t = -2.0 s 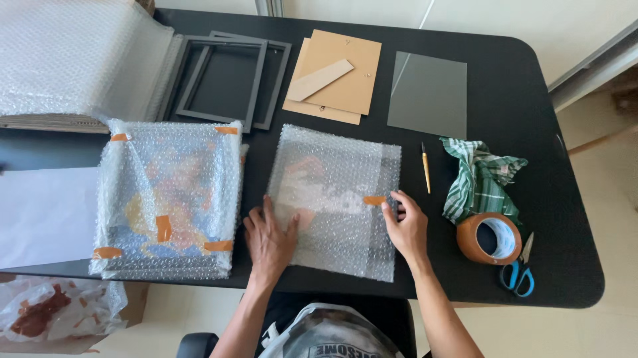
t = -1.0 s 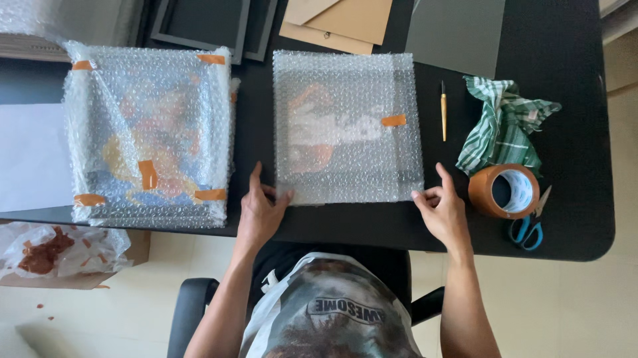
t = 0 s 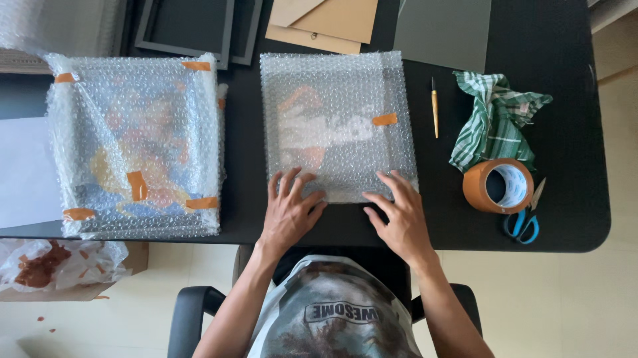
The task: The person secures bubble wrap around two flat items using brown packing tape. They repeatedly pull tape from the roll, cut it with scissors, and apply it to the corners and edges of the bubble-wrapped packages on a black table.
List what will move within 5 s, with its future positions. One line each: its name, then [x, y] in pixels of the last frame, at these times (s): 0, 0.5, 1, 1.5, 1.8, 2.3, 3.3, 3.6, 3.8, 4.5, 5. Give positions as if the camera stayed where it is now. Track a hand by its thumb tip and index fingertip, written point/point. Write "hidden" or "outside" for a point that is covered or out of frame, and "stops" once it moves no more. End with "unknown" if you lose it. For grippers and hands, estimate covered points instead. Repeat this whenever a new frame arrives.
roll of brown packing tape: [498, 186] [498, 186] [503, 187] [482, 194] [483, 194] [464, 196] [456, 184] [461, 190] [460, 192] [463, 193] [469, 197]
blue-handled scissors: [526, 215] [526, 215] [526, 215] [526, 215] [526, 215] [526, 215] [526, 215] [526, 215] [526, 214] [568, 206] [551, 208]
left hand: [325, 202]/[320, 197] [325, 201]/[319, 200] [369, 215]/[366, 212] [463, 186]/[474, 158] [472, 193]/[482, 177] [460, 175]/[456, 176] [479, 145]/[473, 143] [482, 194]/[483, 155] [480, 197]/[489, 155] [478, 201]/[498, 156] [489, 208]/[506, 162]
right hand: [366, 208]/[364, 195] [345, 201]/[344, 193] [467, 184]/[495, 169] [482, 205]/[498, 197] [484, 203]/[494, 194] [471, 196]/[480, 192] [470, 175]/[471, 171] [525, 210]/[541, 209] [515, 222]/[527, 220] [550, 225]/[567, 197] [555, 226]/[547, 200]

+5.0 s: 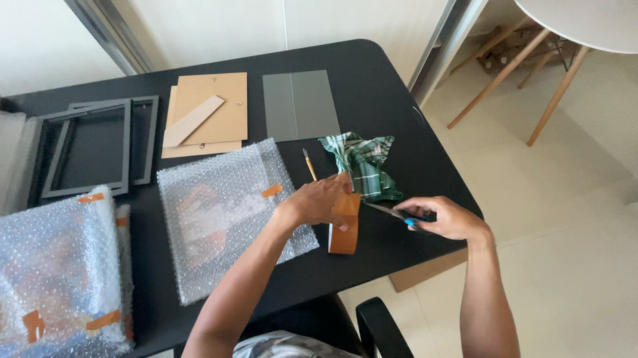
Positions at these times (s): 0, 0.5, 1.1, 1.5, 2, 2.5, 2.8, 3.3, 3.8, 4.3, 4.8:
roll of brown packing tape: [344, 229] [345, 227] [345, 229] [345, 230] [345, 231] [348, 239] [349, 241] stops
blue-handled scissors: [403, 216] [393, 208] [382, 207] [381, 207] [410, 203] [404, 208] [389, 205] stops
small cut strip of brown tape: hidden hidden hidden [352, 197] [355, 189] [356, 209] [354, 215] [351, 219] stops
left hand: [346, 232]/[347, 194] [347, 230]/[348, 192] [346, 229]/[349, 193] [345, 230]/[350, 193] [347, 233]/[349, 191] [347, 249]/[346, 209] [351, 257]/[344, 215] [348, 260]/[343, 219] [352, 268]/[343, 228] stops
right hand: [408, 229]/[397, 211] [392, 232]/[385, 206] [377, 226]/[371, 203] [382, 225]/[377, 204] [400, 221]/[398, 193] [397, 226]/[401, 213] [369, 227]/[362, 218] [363, 237]/[360, 229] [361, 245]/[360, 239] stops

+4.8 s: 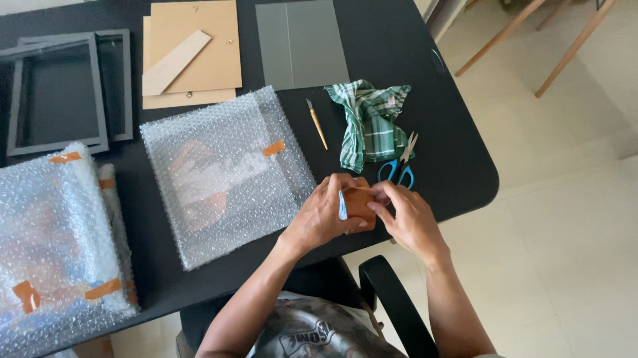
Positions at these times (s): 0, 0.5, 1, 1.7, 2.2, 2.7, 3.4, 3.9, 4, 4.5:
small cut strip of brown tape: [360, 183] [360, 182] [361, 183] [366, 187] [367, 186] [365, 182] [362, 175] [362, 171] stops
left hand: [360, 229]/[352, 187] [357, 227]/[352, 186] [358, 228]/[353, 187] [362, 221]/[357, 183] [362, 221]/[355, 184] [359, 217]/[355, 181] [363, 216]/[353, 176] [361, 212]/[353, 172] stops
right hand: [369, 206]/[370, 198] [368, 205]/[368, 197] [372, 195]/[379, 196] [368, 198]/[374, 196] [372, 193]/[374, 190] [370, 192]/[372, 187] [370, 188]/[373, 188] [371, 186]/[369, 187] [374, 181]/[368, 184] [367, 187]/[368, 187]

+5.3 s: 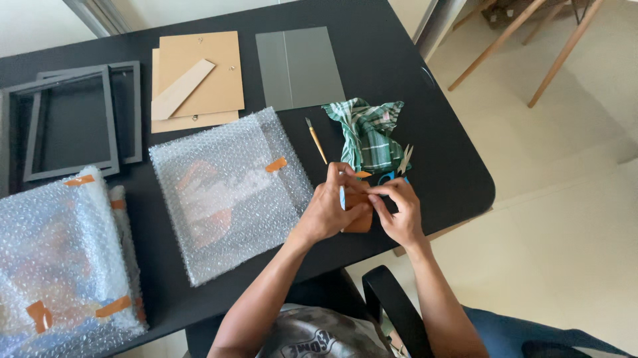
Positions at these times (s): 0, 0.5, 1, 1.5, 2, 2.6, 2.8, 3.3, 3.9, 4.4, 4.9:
small cut strip of brown tape: [363, 174] [359, 174] [359, 174] [360, 174] [361, 176] [365, 181] [365, 180] [365, 178] [364, 181] [366, 183] [328, 169]
left hand: [367, 210]/[354, 177] [363, 200]/[352, 175] [365, 196]/[356, 183] [366, 196]/[352, 177] [366, 201]/[352, 178] [365, 205]/[354, 182] [367, 204]/[356, 182] [370, 197]/[357, 180] [368, 199]/[357, 182] [364, 204]/[358, 184] [338, 194]/[320, 173]
right hand: [371, 195]/[369, 194] [371, 195]/[372, 181] [383, 190]/[383, 189] [376, 193]/[376, 191] [372, 192]/[373, 188] [371, 192]/[371, 195] [375, 192]/[374, 195] [378, 189]/[374, 185] [374, 196]/[374, 193] [378, 197]/[379, 184] [355, 211]/[368, 170]

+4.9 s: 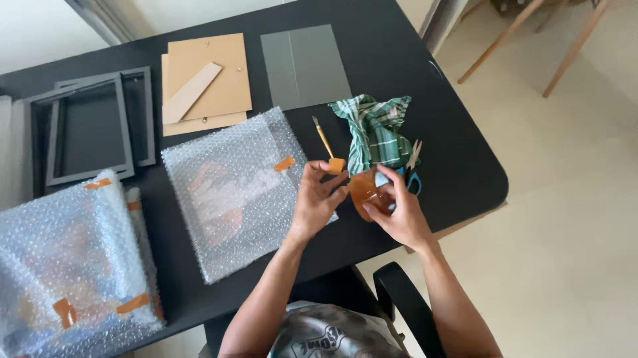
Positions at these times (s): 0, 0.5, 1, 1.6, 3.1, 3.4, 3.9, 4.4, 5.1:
roll of brown packing tape: [373, 195] [377, 178] stops
small cut strip of brown tape: [336, 166] [295, 213] [267, 264] [230, 283] [219, 238] [220, 240] [221, 244] [202, 227] [201, 254]
left hand: [347, 190]/[329, 170] [285, 239]/[286, 218] [247, 289]/[254, 271] [225, 290]/[219, 278] [208, 265]/[206, 262] [213, 269]/[216, 261] [212, 258]/[211, 257] [209, 257]/[206, 257] [209, 252]/[204, 250]
right hand: [365, 207]/[377, 166] [318, 220]/[318, 192] [257, 274]/[253, 258] [228, 292]/[229, 294] [236, 257]/[213, 250] [234, 254]/[216, 232] [234, 260]/[216, 255] [221, 253]/[204, 227] [201, 255]/[203, 248]

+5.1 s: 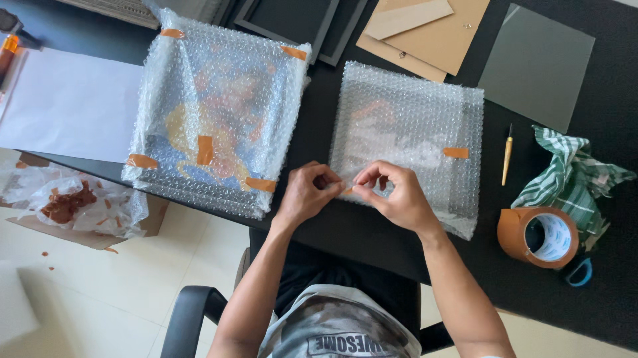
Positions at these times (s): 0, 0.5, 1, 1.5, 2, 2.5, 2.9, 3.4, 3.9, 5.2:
roll of brown packing tape: [538, 237] [538, 237] [538, 237] [538, 237] [538, 237] [538, 237] [538, 237] [544, 238] [533, 247] [533, 254]
left hand: [343, 188]/[338, 182] [343, 187]/[340, 182] [342, 186]/[339, 181] [343, 182]/[337, 182] [341, 185]/[341, 176] [355, 200]/[353, 180] [452, 240]/[459, 234] [502, 229]/[526, 201] [545, 225]/[541, 222] [562, 268]/[565, 233]
right hand: [352, 190]/[356, 185] [347, 196]/[349, 179] [352, 194]/[352, 172] [346, 180]/[347, 174] [350, 166]/[353, 157] [379, 172]/[377, 167] [537, 218]/[529, 203] [526, 260]/[534, 251] [535, 270]/[543, 262] [549, 268]/[553, 259]

